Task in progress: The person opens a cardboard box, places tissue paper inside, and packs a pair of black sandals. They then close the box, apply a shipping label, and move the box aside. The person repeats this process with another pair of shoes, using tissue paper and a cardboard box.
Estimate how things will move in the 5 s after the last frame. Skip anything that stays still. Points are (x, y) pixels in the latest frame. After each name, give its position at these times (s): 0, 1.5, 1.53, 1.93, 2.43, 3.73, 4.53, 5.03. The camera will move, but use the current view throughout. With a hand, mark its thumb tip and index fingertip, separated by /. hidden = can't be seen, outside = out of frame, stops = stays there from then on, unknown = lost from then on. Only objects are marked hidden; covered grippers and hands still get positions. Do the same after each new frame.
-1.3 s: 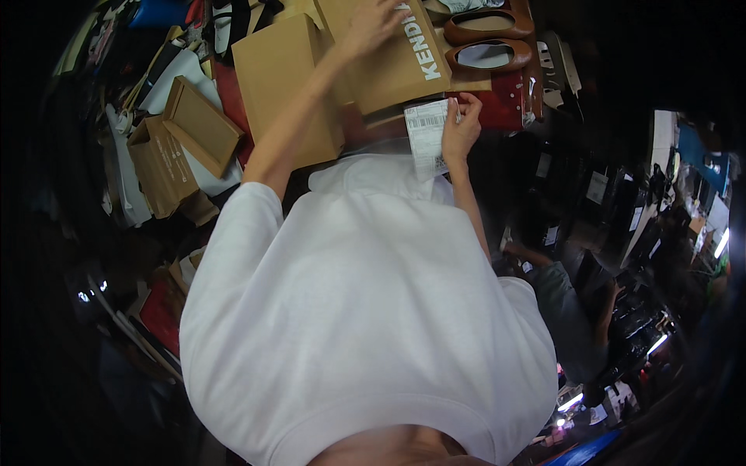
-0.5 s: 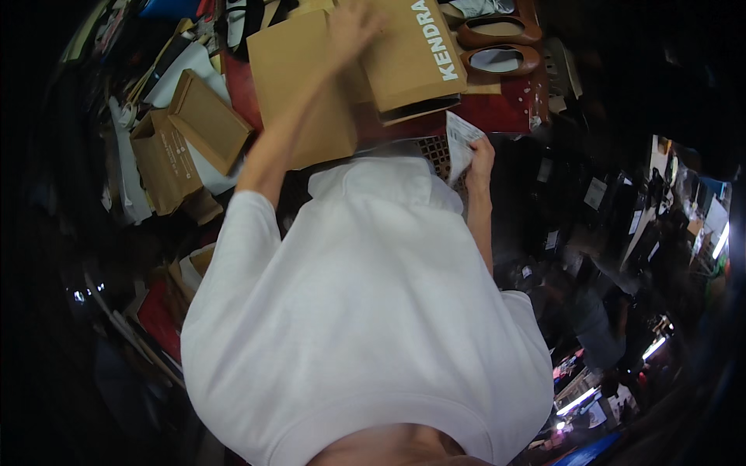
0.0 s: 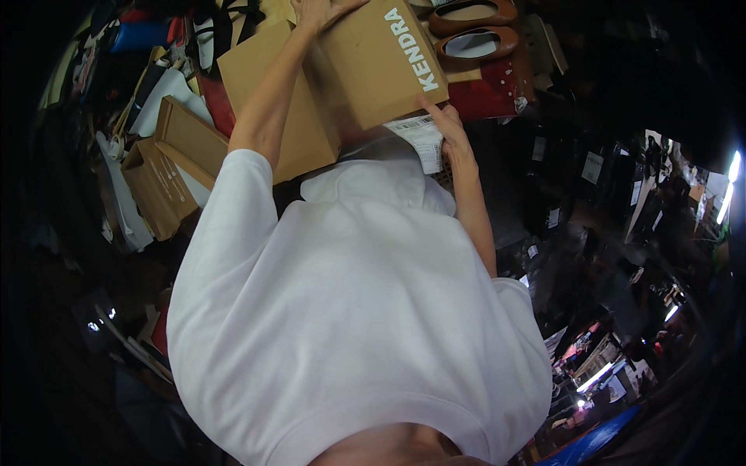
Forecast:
KENDRA cardboard shoebox: (379, 64) (373, 58) (373, 58) (367, 59) (365, 58) (363, 45) stops
plain cardboard shoebox: (277, 105) (277, 105) (277, 105) (277, 105) (277, 105) (277, 105) (284, 102) (301, 155)
white shipping label: (420, 140) (417, 144) (417, 143) (415, 142) (420, 142) (462, 122) (361, 162) (383, 192)
left hand: (367, 3)/outside (442, 35)/(428, 25) (435, 30)/(422, 20) (417, 2)/outside outside (349, 105)/(330, 101) (259, 133)/(278, 122) (300, 192)/(306, 178)
right hand: (416, 102)/(420, 94) (416, 97)/(436, 85) (416, 97)/(437, 84) (415, 94)/(437, 78) (414, 94)/(430, 80) (423, 97)/(433, 81) (308, 139)/(317, 122) (344, 189)/(338, 160)

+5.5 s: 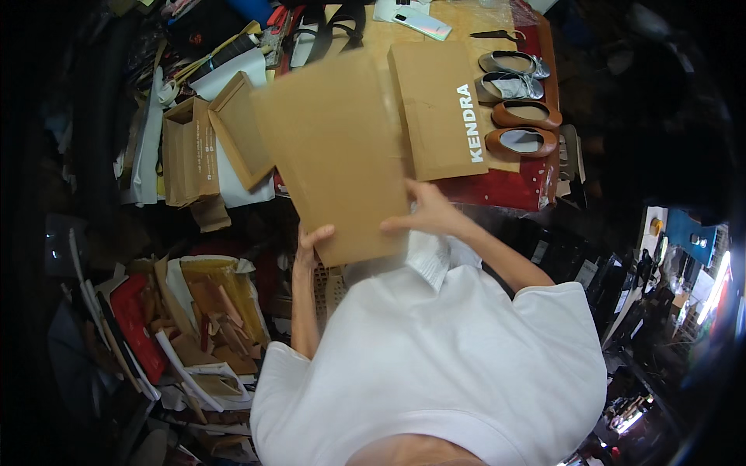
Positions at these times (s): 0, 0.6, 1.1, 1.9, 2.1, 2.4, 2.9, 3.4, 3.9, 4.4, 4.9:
plain cardboard shoebox: (335, 157) (440, 105) (441, 98) stops
white shipping label: (428, 256) (517, 180) (473, 246) (488, 201) (486, 194) (512, 187) (488, 189) (470, 198) (471, 199) (466, 195) (452, 186)
left hand: (333, 226)/(336, 203) (428, 134)/(388, 110) (519, 170)/(507, 152) (530, 156)/(516, 148) (531, 155)/(515, 148) (530, 155)/(516, 150) (531, 158)/(517, 150) (525, 159)/(516, 150) (528, 156)/(525, 148) (521, 156)/(511, 147) (438, 110)/(399, 72)
right hand: (389, 228)/(390, 189) (495, 139)/(494, 115) (489, 235)/(506, 213) (520, 191)/(518, 188) (523, 178)/(520, 176) (540, 183)/(536, 181) (521, 174)/(520, 174) (490, 195)/(497, 181) (490, 184)/(492, 176) (489, 190)/(499, 176) (479, 183)/(491, 173)

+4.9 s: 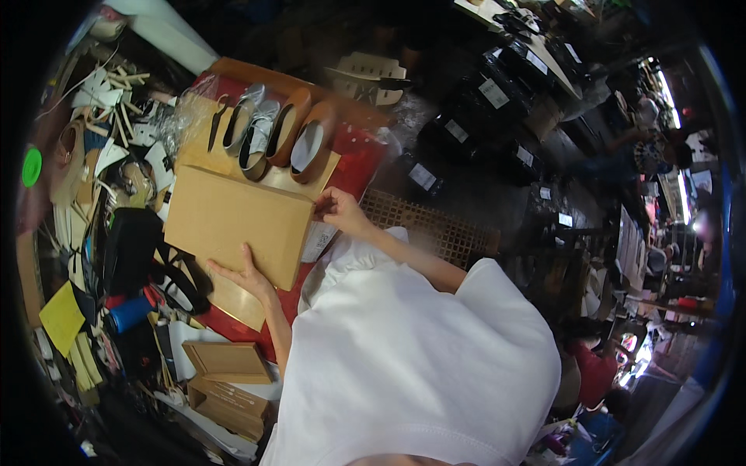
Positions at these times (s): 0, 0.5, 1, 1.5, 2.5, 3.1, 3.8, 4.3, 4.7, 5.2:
KENDRA cardboard shoebox: hidden hidden (287, 221) (295, 232) hidden hidden hidden hidden hidden (553, 66)
plain cardboard shoebox: (239, 225) (239, 227) (240, 247) (257, 263) (338, 225) (530, 164) (559, 120) (559, 88) (558, 67) (556, 46)
white shipping label: (317, 241) (312, 238) hidden hidden hidden hidden (545, 163) (553, 115) (555, 86) (556, 59)
left hand: (239, 245)/(207, 258) (217, 280)/(225, 262) unknown
right hand: (322, 217)/(315, 204) (282, 167)/(284, 171) (274, 208)/(275, 211) (299, 234)/(299, 234) (395, 239)/(393, 215) (543, 223)/(533, 218) (582, 202)/(573, 202) unknown

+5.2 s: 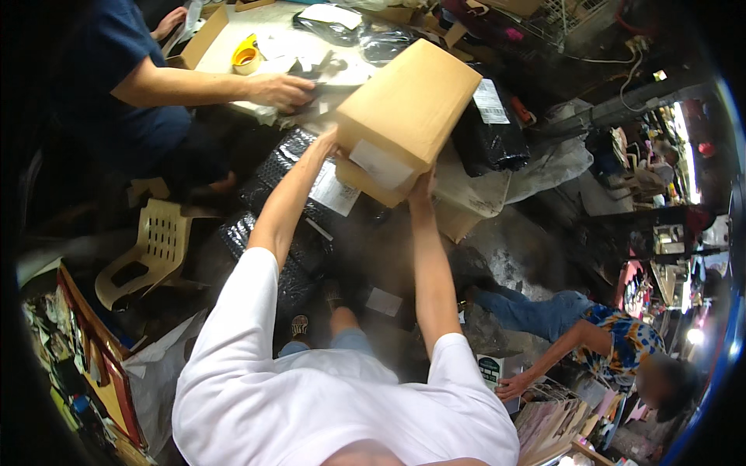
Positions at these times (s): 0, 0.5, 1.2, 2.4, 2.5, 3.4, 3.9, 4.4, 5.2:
plain cardboard shoebox: (408, 111) (417, 92) stops
open cardboard shoebox base: (133, 464) (133, 464) (133, 464) (133, 464) (133, 464) (135, 463) (123, 461) (106, 427) (105, 429)
cardboard shoebox lid: (126, 442) (126, 442) (126, 442) (126, 442) (126, 442) (127, 441) (106, 421) (95, 383) (96, 381)
right hand: (434, 154)/(424, 153) (394, 223)/(395, 224) (259, 356)/(261, 350) (124, 358)/(125, 350) (125, 355)/(127, 347) (135, 440)/(135, 440) (120, 430)/(117, 430) (112, 399)/(106, 395) (122, 432)/(119, 430)

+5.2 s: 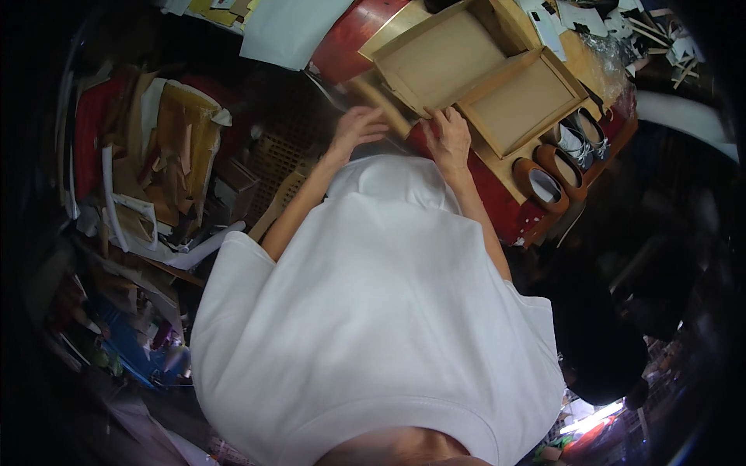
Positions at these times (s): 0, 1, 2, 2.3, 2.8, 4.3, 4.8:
white tissue paper: (291, 29) (291, 29) (291, 29) (291, 29) (291, 29) outside outside
left hand: (376, 113)/(375, 110) (387, 90)/(397, 74) (369, 87)/(392, 76) (371, 84)/(381, 80) (371, 91)/(378, 87) outside outside
right hand: (422, 122)/(427, 110) (413, 119)/(421, 108) (406, 124)/(414, 116) (407, 121)/(414, 113) (405, 128)/(409, 124) outside outside

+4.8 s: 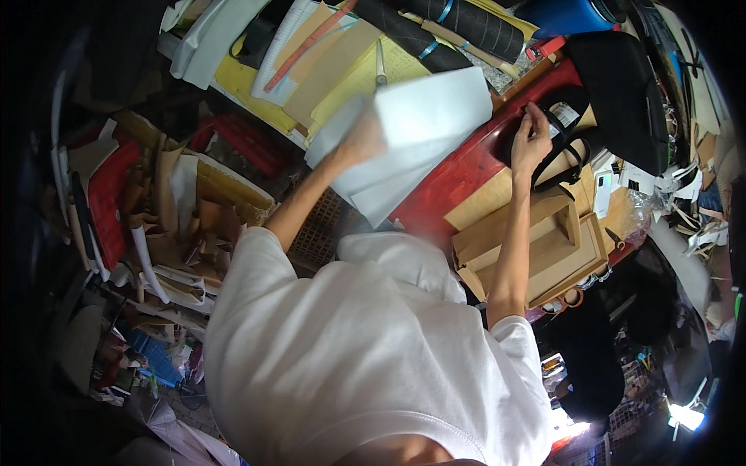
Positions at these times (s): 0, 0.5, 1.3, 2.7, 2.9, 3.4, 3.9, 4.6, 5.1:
white tissue paper: (402, 137) (391, 169) (369, 114) hidden hidden hidden (429, 276) stops
large scissors: (380, 70) (381, 89) (563, 321) (479, 378) (487, 385) (512, 393) (529, 385) hidden hidden
left hand: (396, 134)/(400, 112) (388, 203)/(397, 187) (375, 54)/(350, 25) (493, 378)/(492, 372) (506, 369)/(506, 363) (506, 340)/(507, 336) (470, 338)/(471, 332) (504, 337)/(511, 337) (511, 315)/(517, 312)
right hand: (524, 111)/(525, 100) (370, 95)/(388, 89) (571, 311)/(576, 299) (463, 379)/(464, 373) (474, 387)/(474, 382) (507, 390)/(509, 387) (529, 381)/(531, 378) (504, 361)/(505, 359) (453, 347)/(452, 344)

